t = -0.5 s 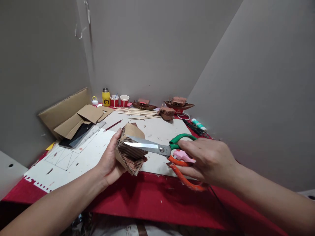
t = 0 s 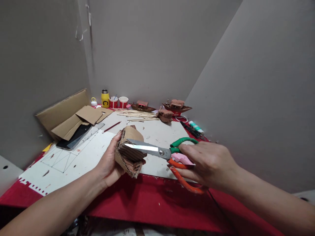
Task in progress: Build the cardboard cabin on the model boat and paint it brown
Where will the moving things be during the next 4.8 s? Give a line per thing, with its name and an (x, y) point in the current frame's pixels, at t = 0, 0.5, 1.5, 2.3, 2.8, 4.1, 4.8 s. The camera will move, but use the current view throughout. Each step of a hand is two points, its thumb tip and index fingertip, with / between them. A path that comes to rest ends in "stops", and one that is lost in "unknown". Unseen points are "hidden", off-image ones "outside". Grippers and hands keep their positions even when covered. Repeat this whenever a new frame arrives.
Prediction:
cardboard model boat with unpainted cabin roof: (130, 151) (131, 152) (133, 154) (134, 156) (134, 156) (134, 156) (136, 157)
scissors with green and orange handles: (166, 154) (169, 156) (167, 154) (169, 159) (169, 160) (169, 155) (173, 159)
left hand: (121, 133)/(137, 137) (123, 134)/(139, 139) (125, 135)/(139, 138) (128, 136)/(140, 137) (128, 136)/(139, 137) (125, 138)/(139, 140) (130, 138)/(142, 141)
right hand: (172, 164)/(182, 159) (177, 167)/(186, 160) (171, 166)/(185, 156) (177, 168)/(185, 164) (176, 170)/(184, 164) (175, 165)/(188, 157) (181, 170)/(191, 163)

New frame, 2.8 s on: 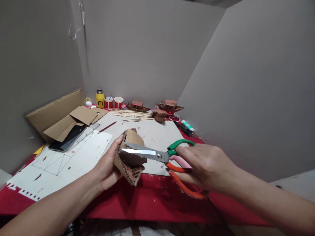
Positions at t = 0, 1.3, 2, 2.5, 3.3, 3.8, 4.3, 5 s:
scissors with green and orange handles: (163, 157) (163, 153) (166, 157) (170, 158) (171, 158) (172, 160) (176, 161) (177, 161)
left hand: (124, 136)/(135, 137) (121, 138)/(135, 140) (126, 138)/(138, 140) (130, 139)/(139, 142) (129, 139)/(138, 140) (131, 140)/(138, 141) (133, 141)/(138, 141) (130, 138)/(136, 143)
right hand: (171, 167)/(178, 161) (169, 162)/(180, 154) (174, 166)/(184, 160) (179, 166)/(191, 159) (179, 162)/(193, 157) (182, 164)/(195, 161) (190, 163)/(204, 162) (194, 168)/(202, 166)

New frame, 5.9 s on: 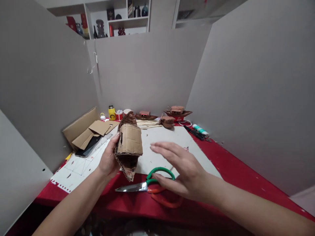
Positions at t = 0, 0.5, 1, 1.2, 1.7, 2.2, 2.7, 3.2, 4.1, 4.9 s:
cardboard model boat with unpainted cabin roof: (129, 145) (138, 150) (133, 150) (131, 148) (129, 147) (142, 150) (137, 159) (137, 161) (138, 162) (129, 147)
left hand: (120, 132)/(129, 132) (131, 138)/(136, 131) (125, 137)/(130, 132) (123, 138)/(128, 133) (122, 136)/(136, 136) (132, 149)/(128, 131) (136, 164)/(132, 135) (136, 165)/(134, 138) (137, 165)/(136, 139) (128, 153)/(118, 128)
right hand: (154, 173)/(149, 151) (137, 161)/(134, 130) (130, 158)/(124, 129) (128, 157)/(121, 130) (134, 156)/(135, 123) (145, 156)/(147, 124) (140, 164)/(138, 134) (140, 164)/(136, 138) (142, 164)/(135, 137) (145, 153)/(146, 126)

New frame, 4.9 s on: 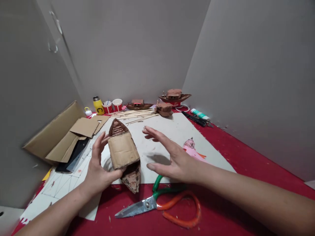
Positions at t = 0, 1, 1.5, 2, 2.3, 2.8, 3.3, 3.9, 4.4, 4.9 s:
cardboard model boat with unpainted cabin roof: (124, 154) (137, 159) (144, 153) (139, 152) (139, 152) (139, 152) (139, 150) (141, 142) (123, 146) (132, 151)
pink hot glue gun: (192, 151) (192, 151) (192, 151) (192, 151) (190, 153) (207, 149) (208, 151) stops
left hand: (124, 166)/(104, 134) (127, 173)/(115, 138) (115, 148)/(110, 137) (118, 150)/(113, 139) (120, 152)/(114, 140) (120, 152)/(114, 142) (125, 145)/(124, 145) (136, 151)/(131, 137) (116, 169)/(116, 136) (130, 176)/(124, 140)
right hand: (147, 166)/(144, 129) (142, 168)/(133, 127) (150, 161)/(141, 125) (149, 156)/(140, 127) (188, 151)/(183, 141) (215, 154)/(211, 152) (141, 168)/(149, 130) (156, 169)/(152, 118) (175, 190)/(187, 113) (179, 193)/(172, 123)

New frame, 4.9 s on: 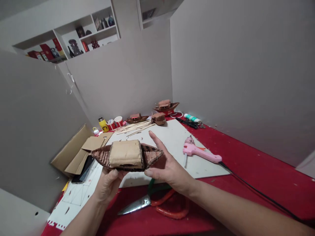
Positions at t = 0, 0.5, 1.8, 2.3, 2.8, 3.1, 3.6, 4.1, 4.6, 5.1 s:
cardboard model boat with unpainted cabin roof: (127, 157) (134, 155) (135, 164) (139, 166) (138, 166) (139, 166) (133, 167) (124, 170) (127, 172) (127, 170)
left hand: (118, 168)/(119, 148) (132, 172)/(130, 152) (125, 162)/(128, 153) (125, 162)/(133, 154) (125, 163)/(133, 153) (124, 166)/(132, 153) (114, 157)/(123, 155) (114, 152)/(131, 156) (117, 154)/(131, 159) (116, 154)/(131, 157)
right hand: (144, 173)/(150, 131) (149, 164)/(143, 139) (145, 170)/(139, 148) (145, 169)/(140, 150) (145, 169)/(139, 150) (145, 173)/(142, 150) (146, 188)/(138, 158) (145, 176)/(139, 169) (144, 174)/(141, 177) (145, 177)/(142, 179)

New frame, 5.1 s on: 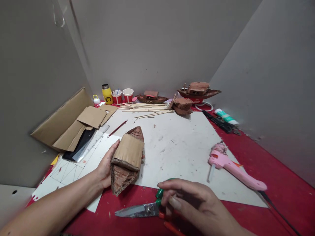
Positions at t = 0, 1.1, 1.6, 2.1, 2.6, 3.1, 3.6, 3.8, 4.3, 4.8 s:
cardboard model boat with unpainted cabin roof: (127, 157) (137, 158) (142, 156) (150, 166) (160, 150) (157, 149) (156, 147) (156, 148) (156, 150) (161, 148)
left hand: (119, 140)/(138, 148) (128, 154)/(133, 144) (135, 162)/(138, 152) (144, 178)/(144, 152) (139, 162)/(132, 143) (138, 162)/(136, 156) (139, 161)/(135, 155) (138, 161)/(135, 156) (135, 156)/(131, 160) (134, 155)/(132, 160)
right hand: (167, 198)/(156, 191) (173, 180)/(167, 154) (160, 188)/(167, 147) (155, 195)/(163, 143) (163, 166)/(176, 133) (161, 162)/(170, 133) (163, 165)/(169, 132) (162, 164)/(169, 132) (164, 167)/(173, 134) (167, 161)/(176, 133)

